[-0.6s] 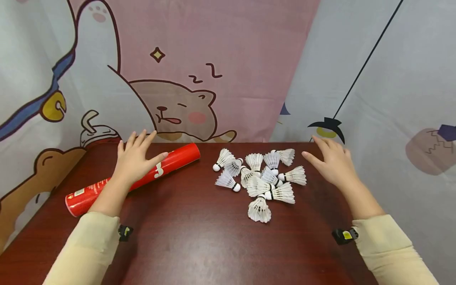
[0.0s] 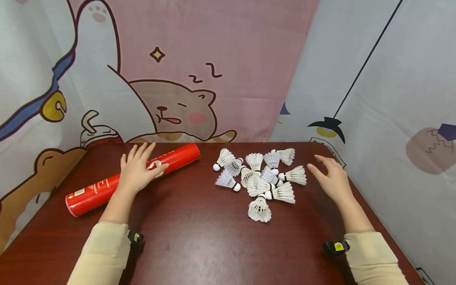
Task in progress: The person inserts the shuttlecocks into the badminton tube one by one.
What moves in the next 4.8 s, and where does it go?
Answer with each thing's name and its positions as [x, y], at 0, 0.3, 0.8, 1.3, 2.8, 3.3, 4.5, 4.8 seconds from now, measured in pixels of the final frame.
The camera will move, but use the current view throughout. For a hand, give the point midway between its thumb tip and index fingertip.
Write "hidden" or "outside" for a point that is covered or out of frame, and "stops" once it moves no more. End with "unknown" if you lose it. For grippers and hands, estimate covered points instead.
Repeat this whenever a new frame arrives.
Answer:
red badminton tube: [135, 179] [135, 179] [135, 179] [136, 178] [144, 175] [152, 176] [165, 180] [165, 182]
white feather shuttlecock: [294, 176] [294, 176] [294, 176] [294, 176] [295, 175] [296, 170] [292, 159] [282, 155]
left hand: [165, 153] [163, 157] [165, 164] [163, 166] [169, 167] [176, 170] [184, 181] [185, 184]
right hand: [319, 160] [318, 166] [315, 171] [312, 175] [313, 176] [314, 172] [313, 164] [303, 161]

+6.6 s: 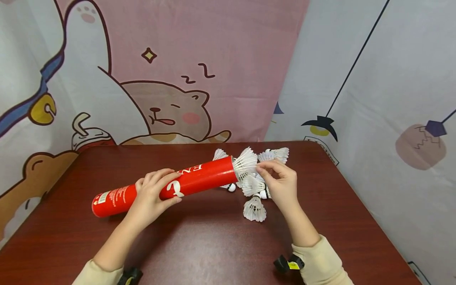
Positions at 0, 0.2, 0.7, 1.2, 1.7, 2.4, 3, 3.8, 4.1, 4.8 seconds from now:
white feather shuttlecock: [264, 193] [264, 193] [264, 193] [264, 193] [264, 193] [264, 193] [264, 193] [264, 193] [264, 193] [274, 190]
right hand: [262, 168] [257, 171] [249, 177] [245, 180] [243, 180] [236, 181] [241, 179] [282, 172] [290, 178] [289, 189]

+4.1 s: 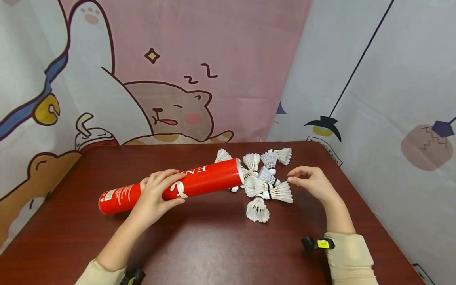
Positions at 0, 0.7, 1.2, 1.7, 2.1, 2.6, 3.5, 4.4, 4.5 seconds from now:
white feather shuttlecock: [280, 192] [280, 192] [282, 191] [283, 181] [280, 169] [263, 162] [246, 172] [248, 178] hidden
right hand: [294, 178] [292, 189] [294, 188] [298, 178] [299, 168] [285, 168] [259, 181] [252, 187] [251, 187]

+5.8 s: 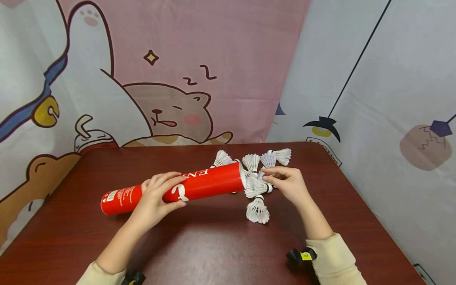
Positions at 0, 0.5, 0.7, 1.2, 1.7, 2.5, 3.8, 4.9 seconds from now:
white feather shuttlecock: [256, 188] [256, 188] [256, 188] [256, 188] [254, 187] [254, 186] [261, 179] [260, 177]
right hand: [269, 175] [277, 175] [273, 178] [261, 183] [257, 186] [266, 182] [278, 170] [281, 167]

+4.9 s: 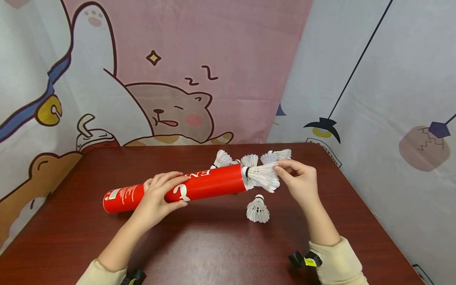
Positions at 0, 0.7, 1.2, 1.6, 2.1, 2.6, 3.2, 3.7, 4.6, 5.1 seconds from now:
white feather shuttlecock: [261, 176] [254, 181] [252, 183] [251, 187] hidden hidden hidden hidden hidden hidden
right hand: [282, 167] [267, 172] [260, 176] [255, 180] [251, 185] [256, 178] [263, 190] [267, 202] [265, 209] [267, 208]

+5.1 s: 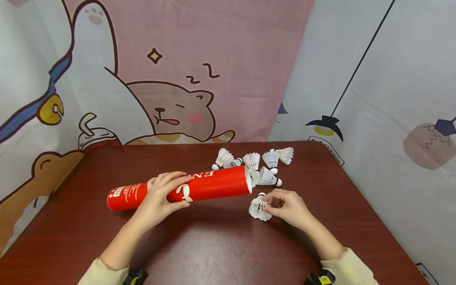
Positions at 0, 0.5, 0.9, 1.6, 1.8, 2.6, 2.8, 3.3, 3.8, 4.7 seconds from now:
white feather shuttlecock: [260, 207] [261, 210] [263, 208] [270, 196] [272, 193] [262, 181] [258, 181] [253, 182] [251, 184] hidden
right hand: [269, 207] [270, 203] [272, 199] [284, 188] [288, 184] [278, 172] [271, 171] [261, 172] [254, 177] [252, 178]

